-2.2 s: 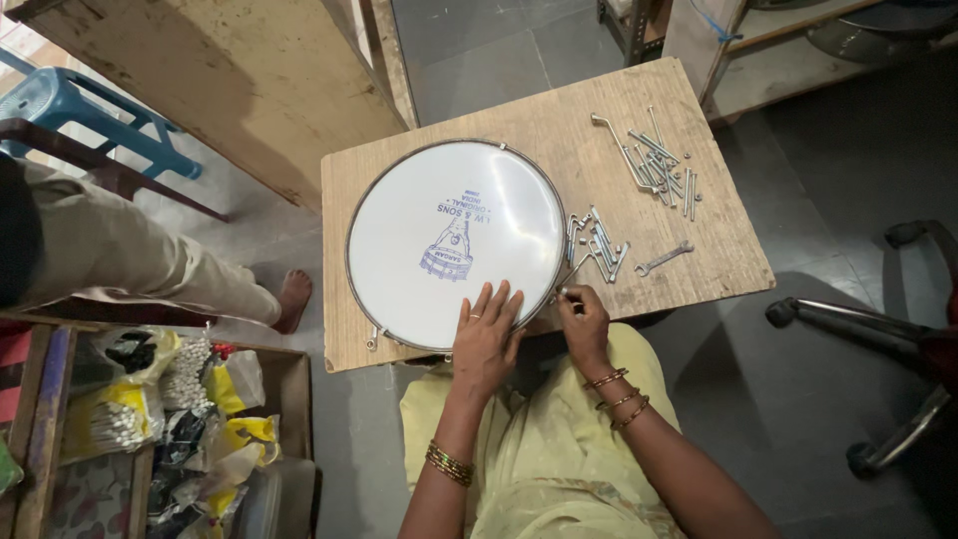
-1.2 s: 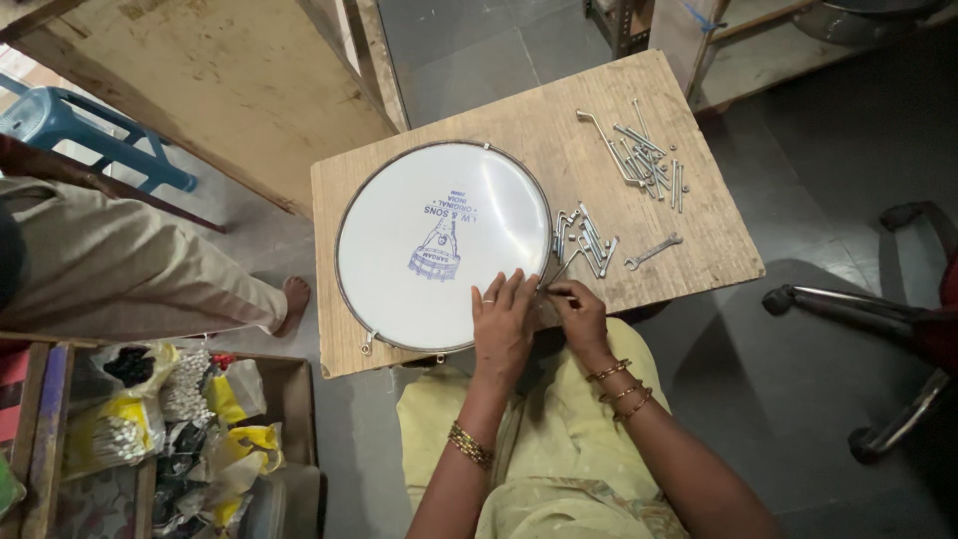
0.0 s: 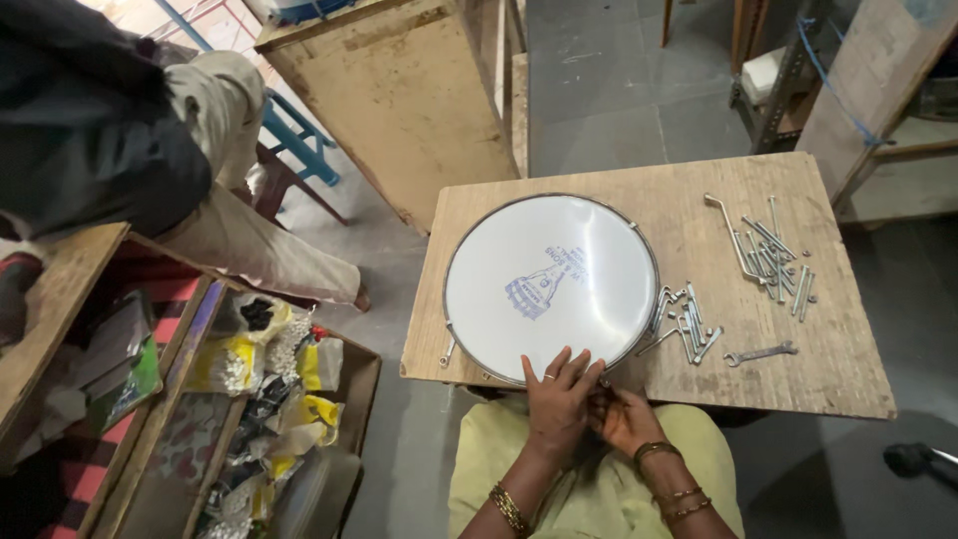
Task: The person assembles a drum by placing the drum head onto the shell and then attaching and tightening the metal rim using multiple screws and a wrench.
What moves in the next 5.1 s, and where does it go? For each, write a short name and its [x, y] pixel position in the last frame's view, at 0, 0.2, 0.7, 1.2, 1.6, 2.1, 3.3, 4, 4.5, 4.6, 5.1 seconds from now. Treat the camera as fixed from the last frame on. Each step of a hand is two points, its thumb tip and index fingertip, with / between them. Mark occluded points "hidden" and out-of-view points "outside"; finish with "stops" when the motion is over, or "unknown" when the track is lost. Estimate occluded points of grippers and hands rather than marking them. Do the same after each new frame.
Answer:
left hand: [579, 394]/[601, 361] [584, 400]/[603, 363] [604, 378]/[596, 370] [603, 383]/[594, 375] [603, 383]/[594, 377] [605, 383]/[595, 378] [604, 375]/[589, 368] [604, 380]/[586, 363] stops
right hand: [614, 385]/[598, 384] [611, 380]/[590, 386] [607, 381]/[592, 376] [607, 381]/[594, 377] [608, 388]/[593, 385] [616, 383]/[596, 376] [612, 370]/[586, 365] [622, 381]/[603, 370] [615, 391]/[603, 385] stops

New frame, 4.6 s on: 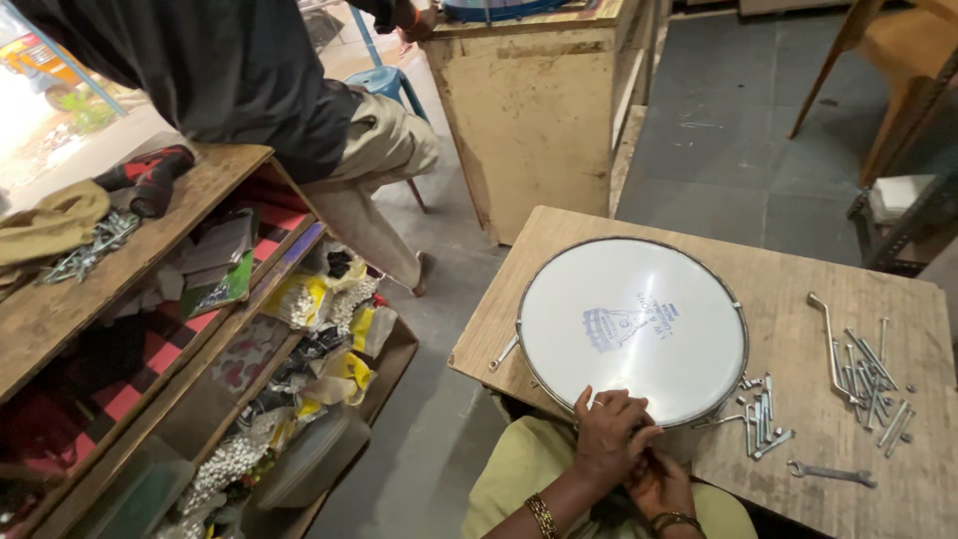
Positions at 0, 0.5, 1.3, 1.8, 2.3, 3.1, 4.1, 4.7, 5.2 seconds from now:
steel drum with white head: [632, 332] [628, 330] [628, 331] [630, 330] [632, 332] [645, 317] [632, 319] [628, 332] [636, 335]
left hand: [659, 431]/[646, 405] [657, 428]/[643, 402] [656, 429]/[641, 401] [656, 429]/[642, 400] [656, 432]/[644, 405] [574, 383]/[586, 368] [724, 431]/[714, 365] [661, 432]/[699, 391] [671, 414]/[680, 368]
right hand: [653, 439]/[646, 435] [651, 432]/[640, 431] [648, 429]/[640, 433] [649, 429]/[638, 428] [647, 428]/[637, 432] [679, 437]/[664, 439] [667, 441]/[662, 437] [712, 428]/[722, 413] [713, 401]/[721, 394]

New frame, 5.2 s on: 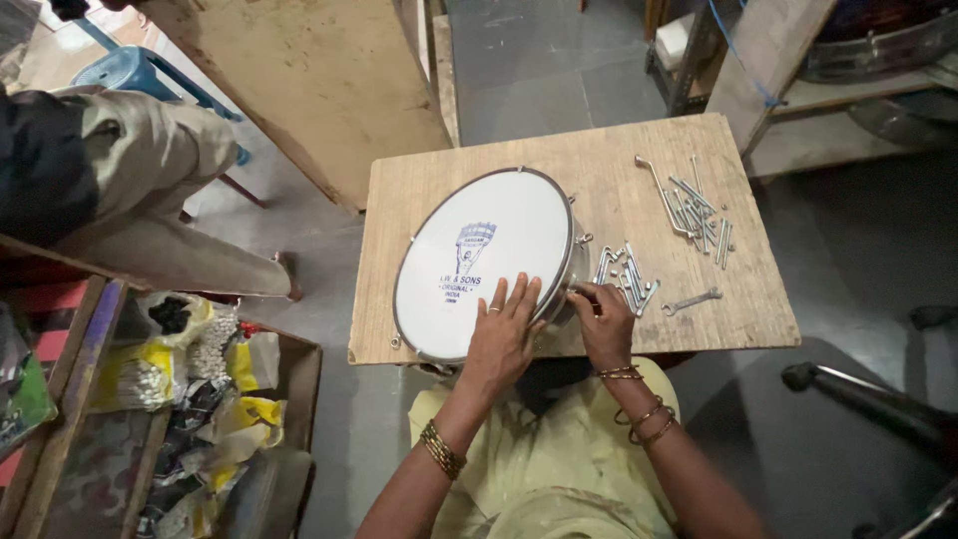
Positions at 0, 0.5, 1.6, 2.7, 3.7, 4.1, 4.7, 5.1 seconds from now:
steel drum with white head: [488, 265] [504, 288] [498, 249] [507, 235] [506, 265] stops
steel hooked tension bolt: [647, 296] [647, 296] [647, 296] [654, 257] [366, 493] outside outside outside
left hand: [542, 323]/[535, 279] [495, 276]/[483, 234] [465, 219]/[441, 183] [470, 210]/[449, 177] [478, 217]/[455, 186] stops
right hand: [572, 295]/[576, 286] [529, 236]/[533, 224] [655, 310]/[656, 304] [665, 284]/[675, 287] [638, 314]/[637, 298] [553, 337]/[548, 315] [527, 335]/[511, 320] [551, 324]/[546, 307]

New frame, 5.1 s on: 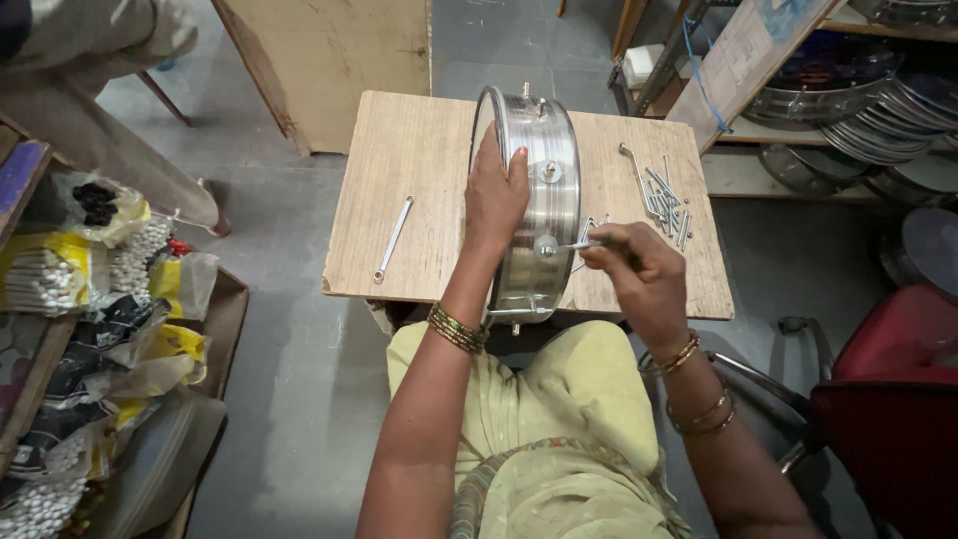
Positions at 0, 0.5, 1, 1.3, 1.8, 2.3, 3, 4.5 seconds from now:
steel hooked tension bolt: [576, 246] [552, 252] [537, 250] [542, 250] [533, 255] [521, 249] stops
left hand: [520, 150]/[493, 117] [513, 158]/[489, 124] [513, 160]/[485, 126] [518, 220]/[482, 164] [513, 266]/[512, 251] [501, 255]/[487, 231] [507, 258]/[485, 232] [500, 263]/[479, 235]
right hand: [593, 251]/[592, 235] [586, 256]/[584, 249] [571, 248]/[569, 241] [566, 251]/[569, 236] [557, 256]/[566, 237] [555, 258]/[561, 243] [554, 258]/[562, 243] [571, 244]/[595, 193]

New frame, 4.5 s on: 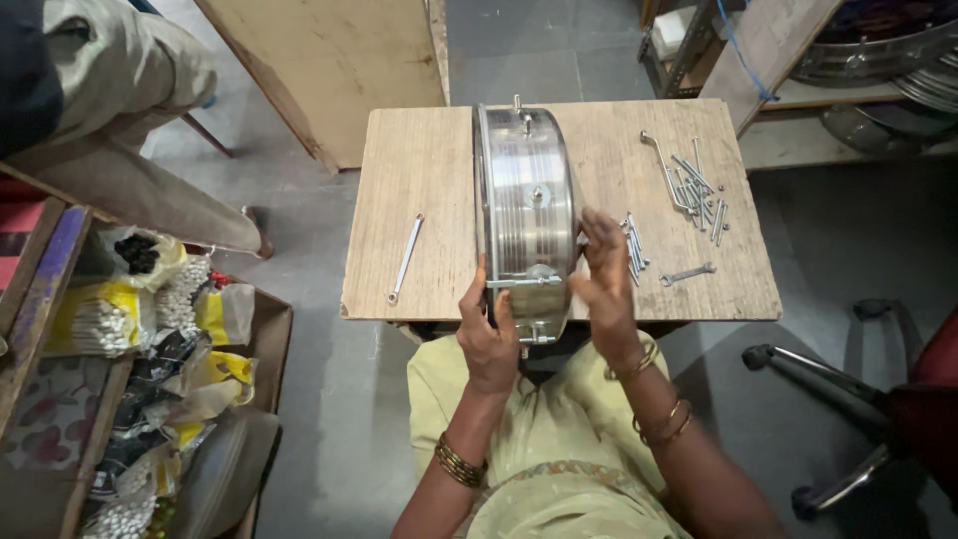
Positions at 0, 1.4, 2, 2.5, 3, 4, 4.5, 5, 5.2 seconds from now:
steel drum with white head: [525, 225] [521, 230] [523, 235] [521, 237] [515, 241] [510, 248] [513, 240] stops
steel hooked tension bolt: [522, 281] [517, 288] [517, 292] [512, 293] [509, 296] [515, 297] [512, 291] stops
left hand: [503, 294]/[478, 268] [498, 301]/[471, 276] [497, 303]/[472, 279] [498, 304]/[469, 281] [492, 309]/[466, 283] [497, 313]/[468, 289] [493, 304]/[465, 283] stops
right hand: [575, 271]/[600, 213] [551, 293]/[557, 278] [547, 294]/[549, 280] [546, 293]/[551, 285] [540, 296]/[545, 284] [551, 298]/[553, 290] [545, 289]/[544, 280] stops

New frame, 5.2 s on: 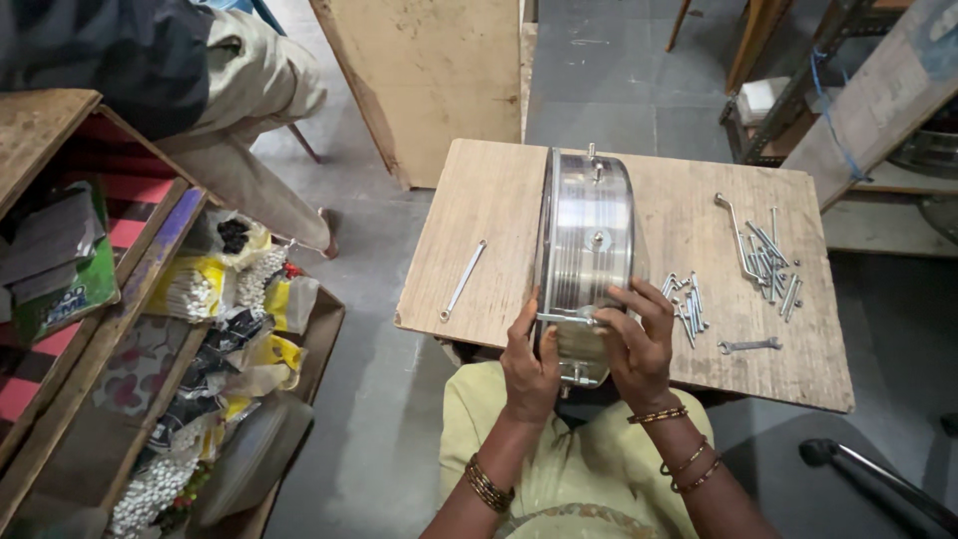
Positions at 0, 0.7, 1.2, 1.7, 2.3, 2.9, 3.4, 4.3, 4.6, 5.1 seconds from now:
steel drum with white head: [587, 268] [577, 263] [595, 250] [607, 236] [610, 246] [605, 257] [598, 268] [577, 275] stops
steel hooked tension bolt: [567, 317] [561, 313] [585, 304] [605, 297] [606, 306] [593, 312] [600, 319] stops
steel hooked tension bolt: hidden hidden hidden [703, 286] [703, 286] [698, 303] [703, 212] [574, 214] [568, 222] [575, 227]
left hand: [552, 327]/[532, 301] [545, 321]/[524, 293] [565, 232]/[537, 197] [575, 223]/[558, 193] [578, 225]/[558, 199] [573, 234]/[557, 202] [589, 240]/[573, 208] [588, 242]/[569, 210] [587, 241]/[566, 211] [584, 244]/[560, 204]
right hand: [599, 323]/[600, 314] [598, 314]/[592, 305] [604, 308]/[602, 297] [652, 321]/[655, 307] [683, 317]/[681, 315] [691, 321]/[700, 307] [705, 210]/[713, 163] [599, 222]/[573, 189] [592, 226]/[562, 194] [598, 227]/[590, 215]

